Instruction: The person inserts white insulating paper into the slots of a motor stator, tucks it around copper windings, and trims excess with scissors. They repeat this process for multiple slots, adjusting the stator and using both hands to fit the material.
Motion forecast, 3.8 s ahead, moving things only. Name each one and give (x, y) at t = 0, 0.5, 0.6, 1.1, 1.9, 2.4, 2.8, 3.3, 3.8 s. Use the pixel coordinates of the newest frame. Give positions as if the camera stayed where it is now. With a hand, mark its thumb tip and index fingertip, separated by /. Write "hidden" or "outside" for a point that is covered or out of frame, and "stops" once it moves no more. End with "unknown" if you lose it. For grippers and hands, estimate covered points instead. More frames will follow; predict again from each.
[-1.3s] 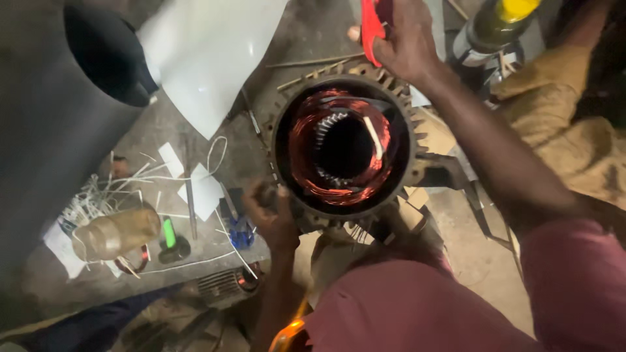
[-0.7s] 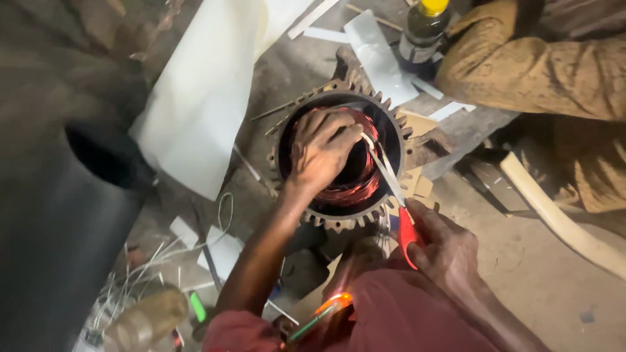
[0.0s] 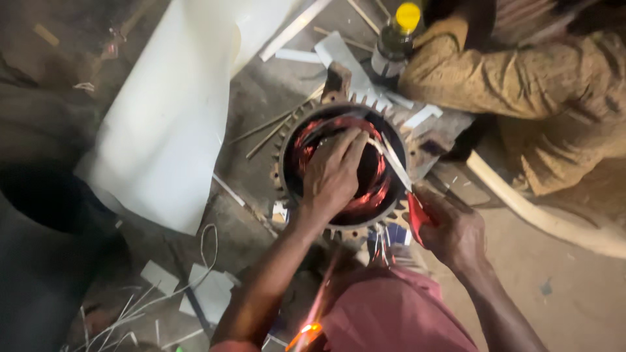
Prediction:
red-handled scissors: (410, 193) (411, 172) (409, 164) (413, 130) (379, 98) (377, 103) (412, 108) (412, 123) (395, 113)
left hand: (350, 155)/(361, 131) (342, 146)/(341, 124) (335, 142)/(334, 122) (327, 125)/(327, 118) (316, 129)/(320, 124) (314, 133)/(316, 127) (326, 144)/(326, 149) (292, 158)/(287, 155) (303, 287)/(284, 283)
right hand: (417, 216)/(421, 186) (422, 194)/(419, 165) (432, 185)/(416, 157) (446, 146)/(411, 127) (416, 90)/(388, 82) (435, 90)/(398, 89) (453, 111)/(414, 96) (443, 134)/(416, 110) (429, 125)/(398, 100)

